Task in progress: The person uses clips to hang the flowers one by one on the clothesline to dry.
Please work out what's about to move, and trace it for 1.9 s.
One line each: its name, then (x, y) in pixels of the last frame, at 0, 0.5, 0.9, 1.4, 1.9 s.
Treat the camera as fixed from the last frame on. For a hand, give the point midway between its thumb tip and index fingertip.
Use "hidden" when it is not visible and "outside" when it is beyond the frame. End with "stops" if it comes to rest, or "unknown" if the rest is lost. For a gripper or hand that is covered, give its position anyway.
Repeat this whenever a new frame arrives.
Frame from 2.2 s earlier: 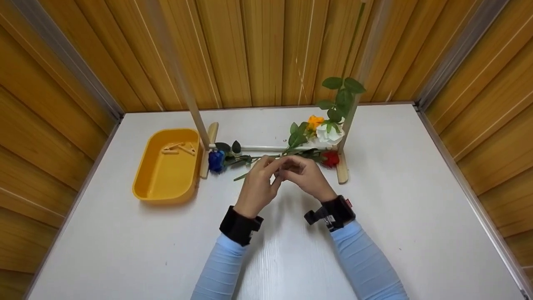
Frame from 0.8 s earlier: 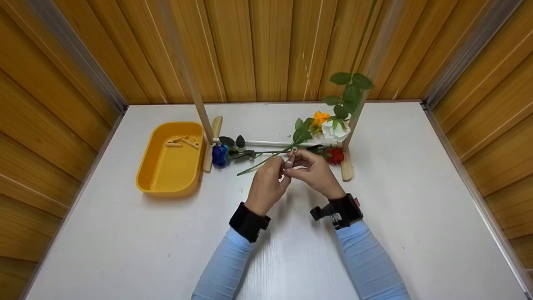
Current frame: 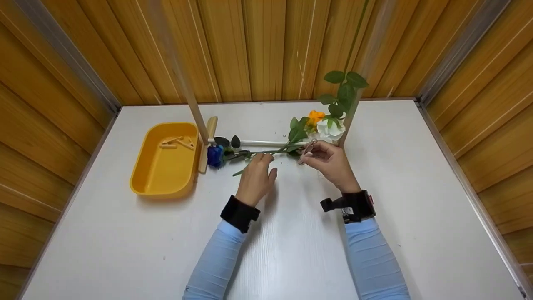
orange rose: (297, 134) (297, 134) (297, 134) (287, 119) hidden
pale pink clothespin: (306, 152) (318, 147) (321, 146) (324, 145) hidden
left hand: (279, 167) (275, 155) (274, 154) (267, 148) unknown
right hand: (308, 158) (320, 152) (323, 152) (325, 150) unknown

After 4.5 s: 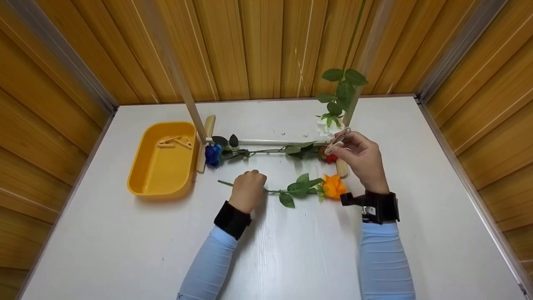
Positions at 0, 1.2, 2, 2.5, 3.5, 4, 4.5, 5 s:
orange rose: (296, 190) (294, 189) (293, 189) (290, 186) (290, 184) (287, 183) (285, 172) hidden
left hand: (262, 187) (260, 188) (262, 189) (258, 181) (257, 185) (258, 169) (264, 149) unknown

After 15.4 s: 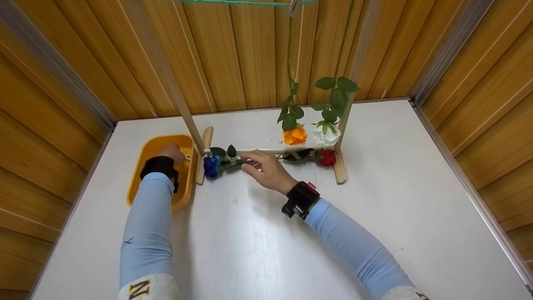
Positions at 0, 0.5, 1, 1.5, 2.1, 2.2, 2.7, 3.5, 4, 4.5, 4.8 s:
beige clothespin: (184, 156) hidden hidden hidden hidden hidden hidden (273, 170) (278, 168) (279, 165) (282, 169)
left hand: (185, 159) (189, 166) (189, 162) (188, 154) (225, 157) (233, 160) (265, 176) (279, 176) (283, 178) stops
right hand: (245, 164) (242, 170) (245, 172) (251, 172) (260, 170) (262, 169) (271, 170) (277, 172) (283, 168) (282, 171) (282, 173)

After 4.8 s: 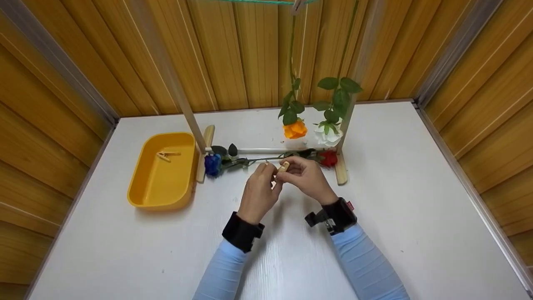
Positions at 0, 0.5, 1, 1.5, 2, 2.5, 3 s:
beige clothespin: (282, 169) (294, 163) (309, 154) (311, 153) (313, 152) (318, 150) hidden
left hand: (284, 180) (275, 180) (270, 170) (267, 162) (266, 163) (263, 158) unknown
right hand: (283, 172) (295, 163) (311, 155) (313, 154) (317, 152) (321, 150) unknown

